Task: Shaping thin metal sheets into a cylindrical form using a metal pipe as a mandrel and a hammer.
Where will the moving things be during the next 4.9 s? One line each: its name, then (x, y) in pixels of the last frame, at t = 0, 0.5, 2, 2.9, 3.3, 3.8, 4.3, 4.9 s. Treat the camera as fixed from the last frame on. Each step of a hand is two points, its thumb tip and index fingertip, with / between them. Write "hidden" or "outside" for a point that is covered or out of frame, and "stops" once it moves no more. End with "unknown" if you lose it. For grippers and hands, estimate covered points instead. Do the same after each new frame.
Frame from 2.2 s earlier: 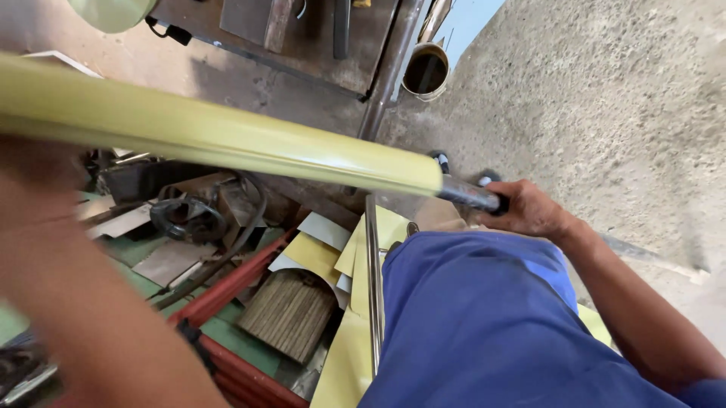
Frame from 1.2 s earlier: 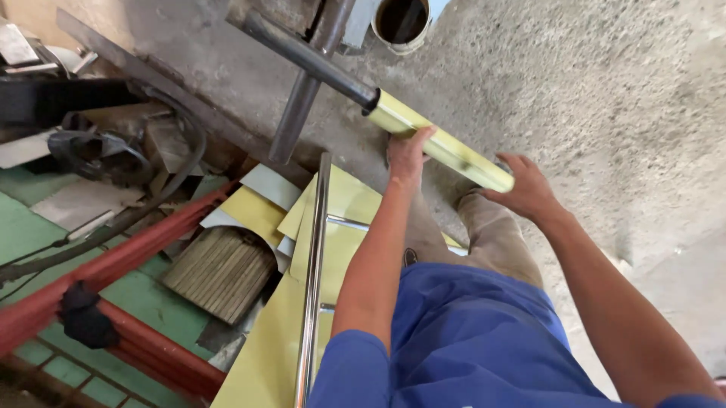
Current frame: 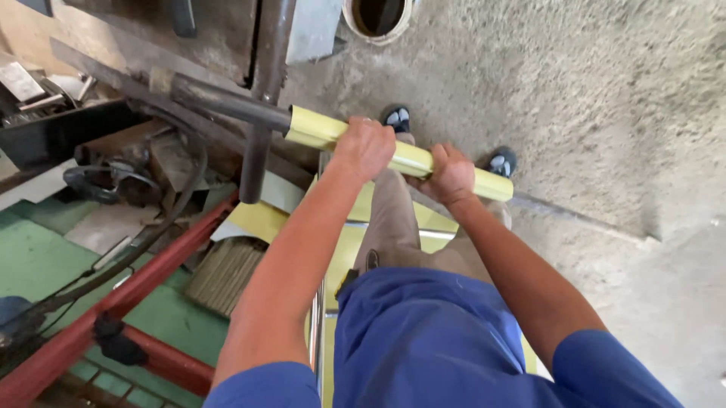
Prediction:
rolled yellow metal sheet: (403, 156) (421, 153) (411, 145) (408, 138) (75, 91) (132, 210) (226, 298) (206, 321)
long steel pipe: (454, 173) (486, 162) (514, 147) (460, 164) (433, 192) (491, 114) (501, 102) (499, 100)
left hand: (385, 147)/(382, 145) (401, 137)/(398, 126) (438, 173)/(431, 134) (430, 172)/(405, 168) outside (155, 215)/(137, 179) (251, 273)/(249, 256) (254, 287)/(250, 263)
right hand: (406, 175)/(430, 159) (443, 172)/(463, 152) (446, 169)/(470, 151) (463, 185)/(462, 157) (460, 236)/(445, 212) (493, 143)/(505, 131) (498, 127)/(517, 122) (496, 123)/(512, 120)

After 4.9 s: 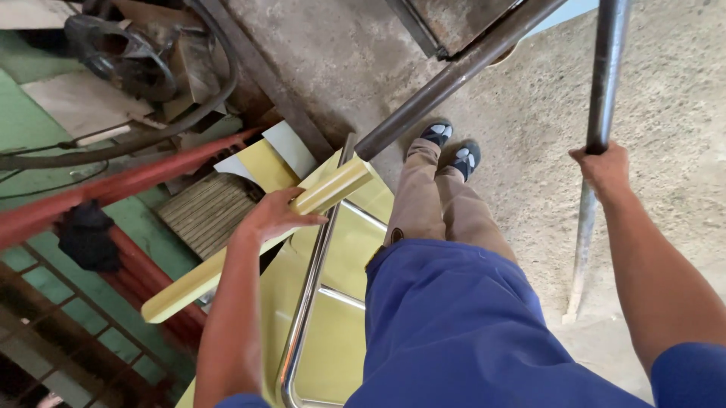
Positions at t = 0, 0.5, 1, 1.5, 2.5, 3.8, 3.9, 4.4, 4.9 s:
rolled yellow metal sheet: (259, 240) (311, 204) (383, 114) (360, 133) (353, 120) (358, 136) (367, 124) (368, 121) (316, 173)
long steel pipe: (598, 136) (604, 137) (575, 101) stops
flat steel bar with black handle: outside outside outside outside (462, 92) (450, 117) (454, 112) (427, 124) (449, 144)
left hand: (324, 224)/(310, 200) (364, 188)/(345, 163) (425, 112)/(403, 99) (442, 89)/(413, 81) (437, 76)/(408, 68) (406, 111)/(386, 93) (406, 116)/(382, 93) (385, 120)/(379, 106) (338, 176)/(326, 150)
right hand: (571, 155)/(584, 157) (574, 156)/(602, 152) (434, 58)/(447, 60) outside (481, 154)/(505, 170) (473, 163)/(500, 180) (476, 162)/(504, 180) (462, 176)/(488, 190) (476, 200)/(502, 215)

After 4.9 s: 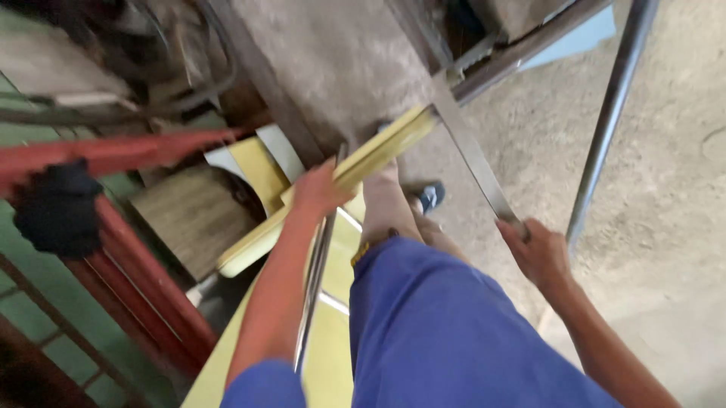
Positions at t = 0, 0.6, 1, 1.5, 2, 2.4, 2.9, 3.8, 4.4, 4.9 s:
rolled yellow metal sheet: (331, 187) (245, 177) (309, 187) (383, 136) (382, 128) (383, 136) (389, 125) (403, 116) (404, 116) (361, 118)
flat steel bar with black handle: (476, 164) (540, 196) (539, 203) (475, 141) (540, 93) (535, 98) (514, 107) (478, 124) (454, 152) outside
left hand: (356, 191)/(342, 163) (205, 168)/(212, 176) (265, 192)/(278, 201) (374, 157)/(378, 162) (454, 94)/(436, 76) (448, 95)/(436, 80) (436, 115)/(423, 88) (395, 138)/(388, 118) (398, 133)/(393, 119) (449, 68)/(420, 69)
right hand: (500, 221)/(524, 236) (521, 239)/(523, 265) (521, 245)/(524, 270) (493, 195)/(515, 213) (534, 172)/(553, 191) (541, 170)/(558, 189) (524, 167)/(547, 184) (498, 184)/(523, 198) (485, 196)/(509, 209) outside

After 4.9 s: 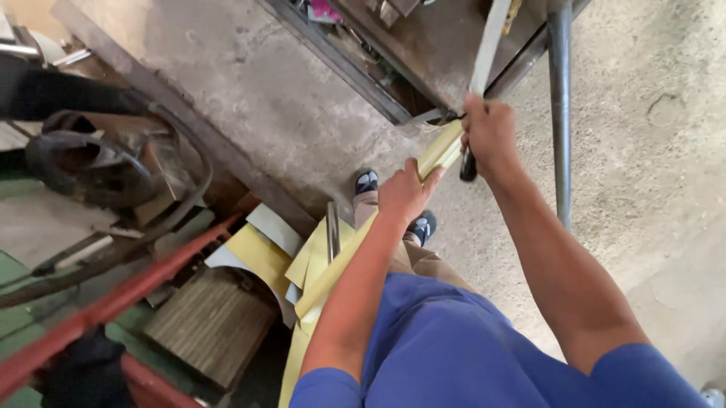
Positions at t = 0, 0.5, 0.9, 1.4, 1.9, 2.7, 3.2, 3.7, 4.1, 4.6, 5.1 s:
rolled yellow metal sheet: (372, 224) (266, 236) outside (493, 248) (385, 302) (458, 222) (475, 216) (492, 206) (474, 201) (485, 207) (450, 216)
flat steel bar with black handle: (485, 57) outside outside (540, 17) (582, 2) stops
hammer with yellow wooden handle: (513, 14) (513, 14) (513, 14) (513, 14) (513, 14) (513, 14) (513, 14) (540, 139) (564, 249) (453, 260) (437, 235)
left hand: (443, 172)/(413, 168) (329, 199)/(316, 195) outside (505, 91)/(517, 73) (467, 178)/(469, 153) (529, 181)/(517, 174) (530, 169)/(521, 162) (549, 161)/(531, 163) (535, 161)/(517, 167) (543, 154)/(531, 175) (511, 165)/(500, 181)
right hand: (470, 98)/(467, 119) (458, 27)/(462, 23) (466, 19)/outside (467, 258)/(463, 262) (373, 312)/(377, 309) (451, 224)/(436, 222) (602, 82)/(619, 85) (665, 14)/(640, 31) (597, 212)/(590, 217) (470, 238)/(462, 244) (458, 212)/(459, 226)

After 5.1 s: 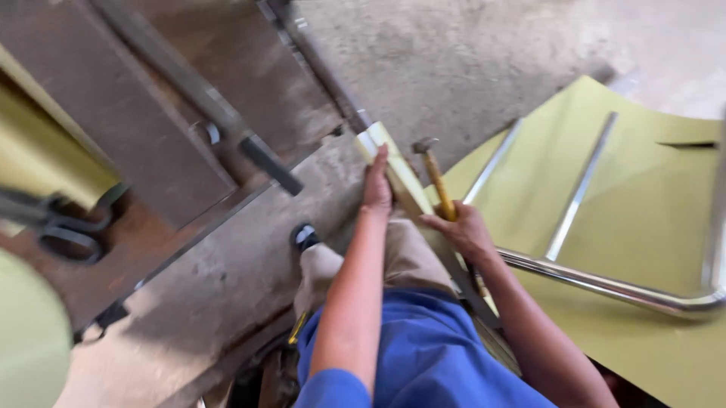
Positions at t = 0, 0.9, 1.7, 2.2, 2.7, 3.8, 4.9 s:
rolled yellow metal sheet: (429, 227) (423, 222) (427, 216) (416, 211) stops
hammer with yellow wooden handle: (442, 198) (445, 197) (448, 191) (426, 175) (452, 154) (430, 154) (408, 159)
left hand: (382, 148)/(398, 156) (371, 146)/(395, 149) (361, 148)/(397, 149) (352, 142)/(390, 151) (355, 141)/(393, 150) (375, 143)/(396, 140) (354, 138)/(391, 140)
right hand: (425, 217)/(442, 213) (418, 221)/(430, 219) (425, 211)/(438, 214) (420, 194)/(439, 204) (429, 183)/(440, 192) (419, 177)/(435, 187) (416, 175)/(429, 180)

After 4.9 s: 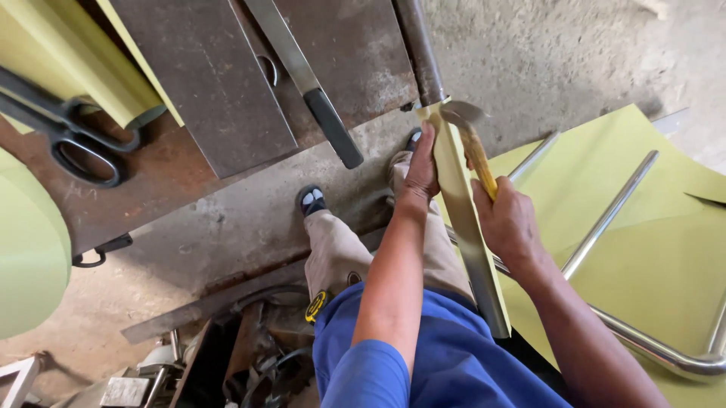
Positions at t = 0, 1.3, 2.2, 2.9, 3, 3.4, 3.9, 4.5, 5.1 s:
rolled yellow metal sheet: (465, 215) (472, 223) (468, 222) (475, 212) (476, 214) (474, 216) (474, 195) stops
hammer with yellow wooden handle: (481, 164) (507, 193) (492, 171) (526, 207) (500, 195) (497, 202) (522, 215) (493, 224) (497, 218)
left hand: (425, 122)/(462, 135) (423, 124)/(466, 137) (430, 129)/(460, 134) (434, 133)/(473, 132) (434, 131)/(461, 126) (432, 134)/(467, 137) (430, 128)/(465, 131) (435, 129)/(467, 132) (437, 131)/(462, 134)
right hand: (487, 185)/(497, 194) (490, 215)/(501, 226) (488, 189)/(498, 207) (519, 222)/(524, 234) (494, 215)/(510, 233) (491, 221)/(502, 233) (506, 236)/(515, 250) (491, 244)/(497, 255) (496, 230)/(500, 245)

